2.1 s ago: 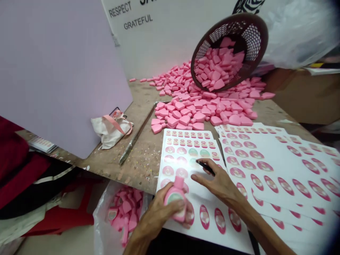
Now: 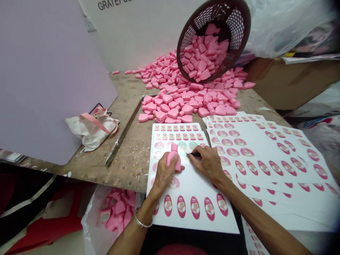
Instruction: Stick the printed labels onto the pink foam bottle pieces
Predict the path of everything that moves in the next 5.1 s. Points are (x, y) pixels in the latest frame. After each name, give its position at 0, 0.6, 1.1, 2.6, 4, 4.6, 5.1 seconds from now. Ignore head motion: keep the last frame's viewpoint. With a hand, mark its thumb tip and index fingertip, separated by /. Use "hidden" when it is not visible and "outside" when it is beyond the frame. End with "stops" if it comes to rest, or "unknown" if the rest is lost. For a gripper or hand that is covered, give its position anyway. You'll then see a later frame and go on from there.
pink foam bottle piece: (187, 119) (187, 119) (187, 119) hidden (177, 146) (179, 149) (180, 150)
black tweezers: (195, 154) (198, 159) (195, 161) hidden (192, 143) (203, 146) (200, 149)
round green label: (184, 157) (177, 160) (175, 163) hidden hidden hidden hidden
left hand: (179, 154)/(179, 155) (161, 150)/(180, 154) (162, 151)/(180, 155) unknown
right hand: (190, 154)/(194, 155) (185, 157)/(183, 153) (183, 160)/(181, 156) unknown

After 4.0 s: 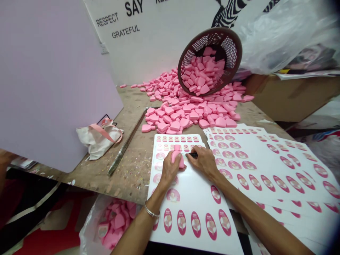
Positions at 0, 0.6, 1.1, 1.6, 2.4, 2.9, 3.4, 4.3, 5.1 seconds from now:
pink foam bottle piece: (177, 157) (179, 161) (179, 162) (179, 161) (133, 207) hidden hidden hidden hidden
pink foam bottle piece: (172, 132) (172, 132) (172, 132) (172, 132) (172, 132) (171, 129) (170, 140) (190, 155) (191, 159)
black tweezers: (193, 154) (201, 158) (199, 160) (199, 160) (187, 131) (185, 132) (182, 134) (206, 155) (211, 156)
round green label: hidden (182, 159) (179, 162) (180, 162) (135, 212) hidden hidden hidden hidden
left hand: (183, 153)/(181, 154) (167, 150)/(184, 155) (169, 151)/(184, 154) (170, 150)/(185, 155) (139, 201)/(140, 195) (148, 170)/(152, 174) (168, 146)/(168, 145) (194, 150)/(191, 152) (180, 148)/(194, 153)
right hand: (188, 154)/(192, 155) (189, 156)/(187, 152) (186, 159)/(185, 155) (186, 158)/(186, 155) (180, 132)/(185, 130) (172, 126)/(176, 126) (174, 135)/(179, 143) (202, 154)/(203, 156) (199, 153)/(196, 151)

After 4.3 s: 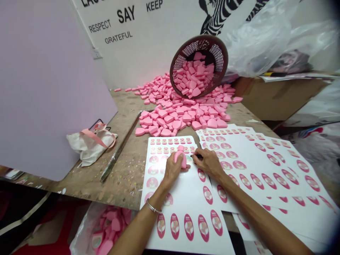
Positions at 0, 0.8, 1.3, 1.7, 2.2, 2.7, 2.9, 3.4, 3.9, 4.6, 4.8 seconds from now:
pink foam bottle piece: (180, 157) (180, 161) (178, 161) (176, 161) (151, 180) hidden hidden hidden hidden hidden hidden
pink foam bottle piece: (166, 132) (166, 132) (166, 132) (166, 132) (166, 132) (164, 132) (164, 140) (147, 232) (152, 233) (143, 207) (112, 225)
black tweezers: (198, 156) (200, 157) (198, 159) (196, 158) (190, 144) (172, 130) (177, 136) (214, 201) (223, 202) (209, 213) (206, 216)
white sheet of printed labels: (181, 185) (181, 185) (181, 185) (181, 185) (181, 185) (181, 185) (181, 185) (181, 185) (181, 185) (172, 178) (172, 181)
round green label: (189, 159) (183, 158) (180, 159) (179, 160) (153, 178) hidden hidden hidden hidden hidden hidden
left hand: (184, 152)/(183, 153) (171, 150)/(185, 154) (169, 151)/(184, 155) (177, 154)/(182, 155) (159, 176)/(159, 175) (108, 211)/(111, 204) (124, 188)/(126, 181) (161, 227)/(160, 215) (161, 220)/(161, 211) (149, 198)/(156, 195) (117, 219)/(125, 207)
right hand: (194, 155)/(195, 157) (188, 155)/(186, 153) (186, 156)/(184, 154) (184, 156)/(186, 152) (180, 145)/(183, 140) (171, 132)/(173, 133) (172, 144)/(173, 142) (206, 204)/(211, 197) (211, 199)/(213, 202) (199, 241)/(188, 219) (206, 238)/(193, 234)

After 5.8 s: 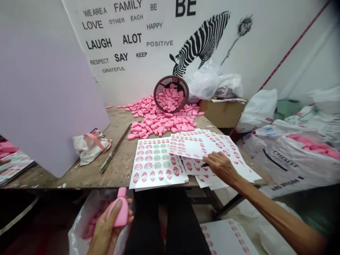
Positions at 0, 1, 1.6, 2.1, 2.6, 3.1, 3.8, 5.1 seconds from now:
pink foam bottle piece: (119, 208) (159, 157) (156, 156) (158, 154) (157, 154) (156, 154) (155, 154) hidden
black tweezers: (205, 165) (175, 158) (176, 162) (181, 154) (172, 158) (171, 157) (170, 158) hidden
round green label: (167, 164) hidden (164, 159) (167, 148) (157, 153) (156, 153) (155, 153) hidden
left hand: (126, 202)/(127, 197) (162, 154)/(162, 158) (161, 156)/(162, 158) (158, 152)/(163, 157) (151, 151)/(163, 154) stops
right hand: (208, 159)/(205, 161) (173, 158)/(173, 157) (172, 161)/(173, 162) (174, 152)/(176, 153) (165, 156)/(164, 156) (164, 156)/(163, 156) (163, 156)/(162, 156) (168, 130)/(174, 132)

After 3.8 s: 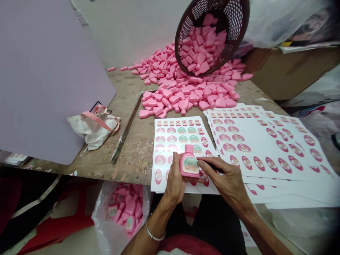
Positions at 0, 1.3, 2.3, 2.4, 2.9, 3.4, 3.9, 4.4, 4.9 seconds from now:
pink foam bottle piece: (204, 106) (202, 105) (177, 162) (178, 163) (177, 161) (176, 162) (179, 165) (180, 165) (184, 175)
black tweezers: (214, 167) hidden (199, 158) (200, 158) (208, 154) (211, 154) (200, 164) (200, 165) (210, 176)
round green label: hidden (187, 161) (187, 161) (187, 161) (187, 161) (193, 153) (181, 166) (181, 168) (185, 177)
right hand: (200, 163)/(197, 160) (198, 108)/(205, 111) (195, 156)/(197, 159) (194, 156)/(196, 159) (198, 153)/(203, 155) (196, 152)/(202, 157) (187, 163)/(186, 159) (187, 164)/(185, 159) (196, 171)/(191, 169)

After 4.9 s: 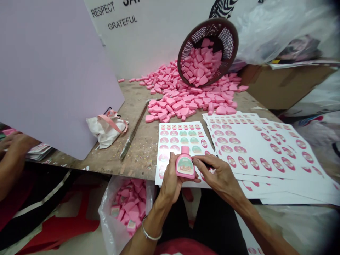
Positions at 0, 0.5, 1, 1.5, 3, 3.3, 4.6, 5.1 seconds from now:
pink foam bottle piece: (185, 164) (192, 174) (195, 173) (189, 162) hidden hidden hidden hidden
pink foam bottle piece: (185, 112) (185, 112) (185, 112) (185, 112) (185, 112) (183, 116) (181, 151) (178, 150)
black tweezers: (207, 165) (214, 174) (219, 173) (204, 161) (189, 116) (193, 115) (198, 148) (207, 143)
round green label: (185, 166) (192, 178) (195, 177) (190, 164) hidden hidden hidden hidden
round green label: (186, 149) (186, 149) (186, 149) (186, 149) (186, 149) (186, 149) (186, 149) (192, 143)
left hand: (174, 152)/(191, 156) (181, 160)/(199, 168) (183, 159)/(203, 165) (181, 152)/(197, 156) unknown
right hand: (195, 161)/(190, 161) (208, 172)/(203, 170) (208, 172)/(207, 172) (200, 162)/(201, 147) (184, 116)/(189, 118) (189, 120)/(191, 120) (194, 146)/(195, 149) (196, 141)/(199, 145)

